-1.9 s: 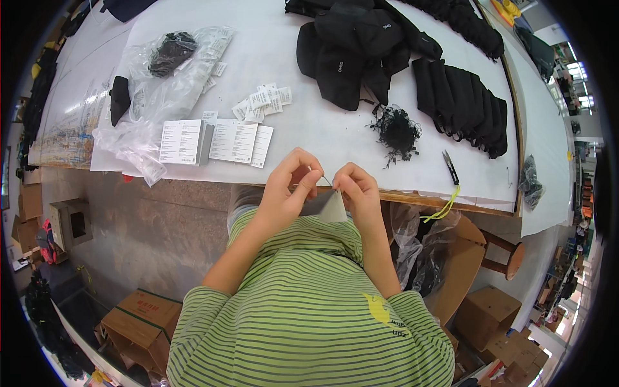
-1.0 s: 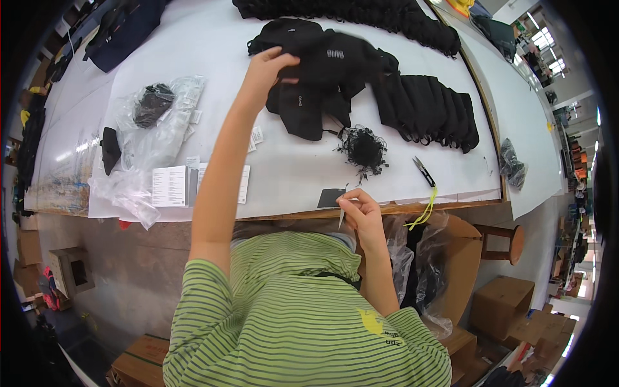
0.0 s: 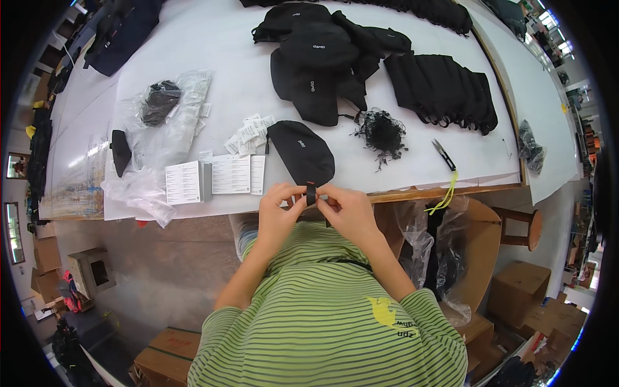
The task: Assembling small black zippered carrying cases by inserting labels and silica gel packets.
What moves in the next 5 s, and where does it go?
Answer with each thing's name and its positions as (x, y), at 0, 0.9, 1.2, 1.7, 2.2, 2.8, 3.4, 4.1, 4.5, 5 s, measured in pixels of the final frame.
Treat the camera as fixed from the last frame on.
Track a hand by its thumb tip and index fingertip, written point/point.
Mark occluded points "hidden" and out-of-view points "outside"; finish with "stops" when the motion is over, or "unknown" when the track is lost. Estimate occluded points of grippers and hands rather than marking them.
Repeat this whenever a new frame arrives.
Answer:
black zippered case: (302, 152) (301, 155) (300, 157) (298, 159) (299, 160) (297, 165) (309, 183) (315, 194) (315, 196) (317, 185)
black and white hang tag with string: hidden hidden hidden hidden hidden (329, 231) hidden hidden hidden (343, 214)
left hand: (307, 200)/(305, 194) (320, 206)/(319, 202) (317, 205)/(315, 203) (317, 211)/(312, 210) (316, 215)/(311, 214) (330, 254)/(328, 247) (303, 195)/(310, 181) (304, 206)/(312, 191) (303, 204)/(310, 194) (313, 207)/(316, 181)
right hand: (318, 200)/(319, 195) (334, 189)/(343, 193) (330, 196)/(332, 199) (328, 200)/(329, 202) (321, 208)/(325, 209) (301, 194)/(309, 172) (335, 187)/(331, 179) (331, 190)/(330, 186) (329, 191)/(328, 189) (338, 174)/(333, 162)

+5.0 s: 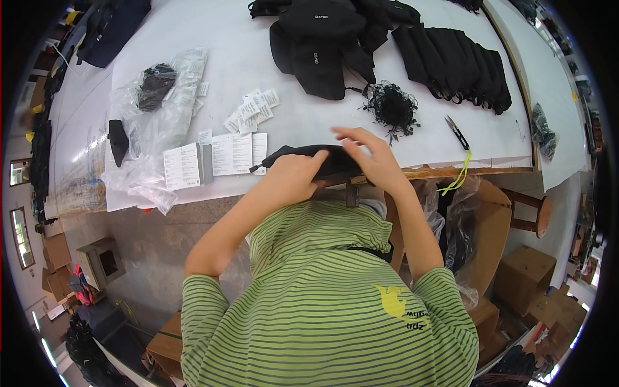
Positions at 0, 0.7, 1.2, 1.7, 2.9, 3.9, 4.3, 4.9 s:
black zippered case: (324, 163) (323, 155) (323, 153) (322, 154) (302, 142) (314, 133) (316, 156) (314, 155)
black and white hang tag with string: (352, 193) (410, 193) (439, 129) (422, 103) hidden hidden hidden hidden
left hand: (320, 186)/(323, 158) (318, 179)/(319, 168) (313, 174)/(321, 163) (315, 176)/(317, 165) (250, 111)/(245, 102) (285, 134)/(259, 117) (315, 158)/(319, 143) (307, 145)/(322, 149)
right hand: (346, 151)/(341, 138) (397, 198)/(409, 176) (442, 132)/(434, 132) (425, 107)/(419, 113) (336, 154)/(340, 145) (355, 146)/(358, 138) (349, 132)/(333, 118) (336, 151)/(338, 145)

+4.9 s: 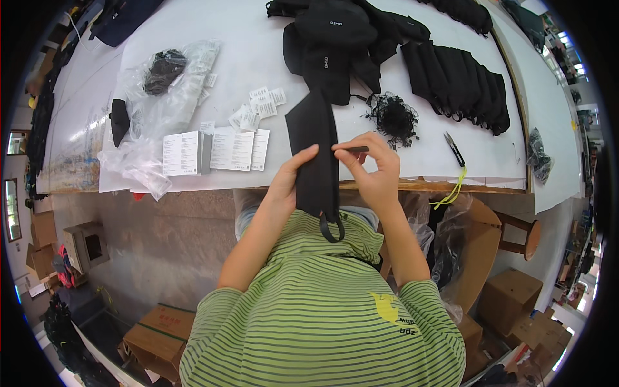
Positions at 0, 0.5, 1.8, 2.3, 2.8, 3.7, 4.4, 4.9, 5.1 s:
black zippered case: (315, 155) (296, 144) (292, 146) (296, 148) (301, 151) (289, 145) (314, 156) (300, 153) (299, 137)
left hand: (309, 145)/(323, 151) (289, 131)/(302, 142) (296, 135)/(300, 147) (296, 136)/(302, 150) (299, 137)/(308, 151) (284, 139)/(297, 142) (309, 144)/(302, 127) (265, 119)/(271, 113) (245, 125)/(247, 119)
right hand: (339, 152)/(341, 146) (320, 193)/(322, 189) (312, 203)/(317, 194) (313, 199)/(316, 193) (317, 187)/(320, 182) (315, 176)/(316, 173) (328, 157)/(332, 144) (332, 170)/(339, 147) (371, 157)/(382, 144)

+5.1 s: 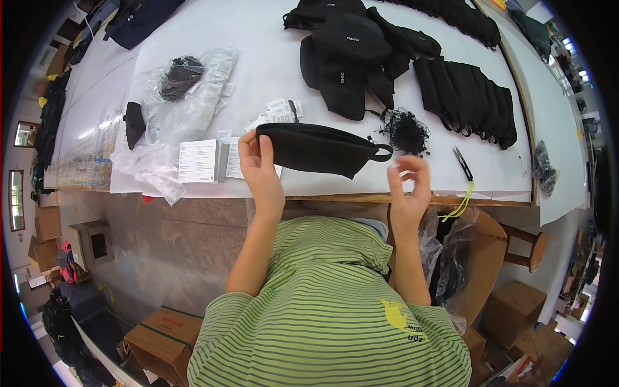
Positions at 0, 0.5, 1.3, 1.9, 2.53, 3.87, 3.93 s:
black zippered case: (314, 150) (317, 205) (305, 202) (300, 178) (304, 164) (362, 169) (361, 172)
left hand: (262, 137)/(264, 131) (293, 146)/(305, 146) (298, 130)/(311, 134) (284, 105)/(299, 112) (280, 106)/(291, 109) (328, 174)/(341, 159) (327, 172)/(339, 158)
right hand: (383, 171)/(394, 159) (336, 181)/(334, 172) (319, 202)/(324, 196) (313, 236)/(316, 229) (327, 217)/(330, 204) (392, 191)/(386, 172) (395, 189)/(390, 172)

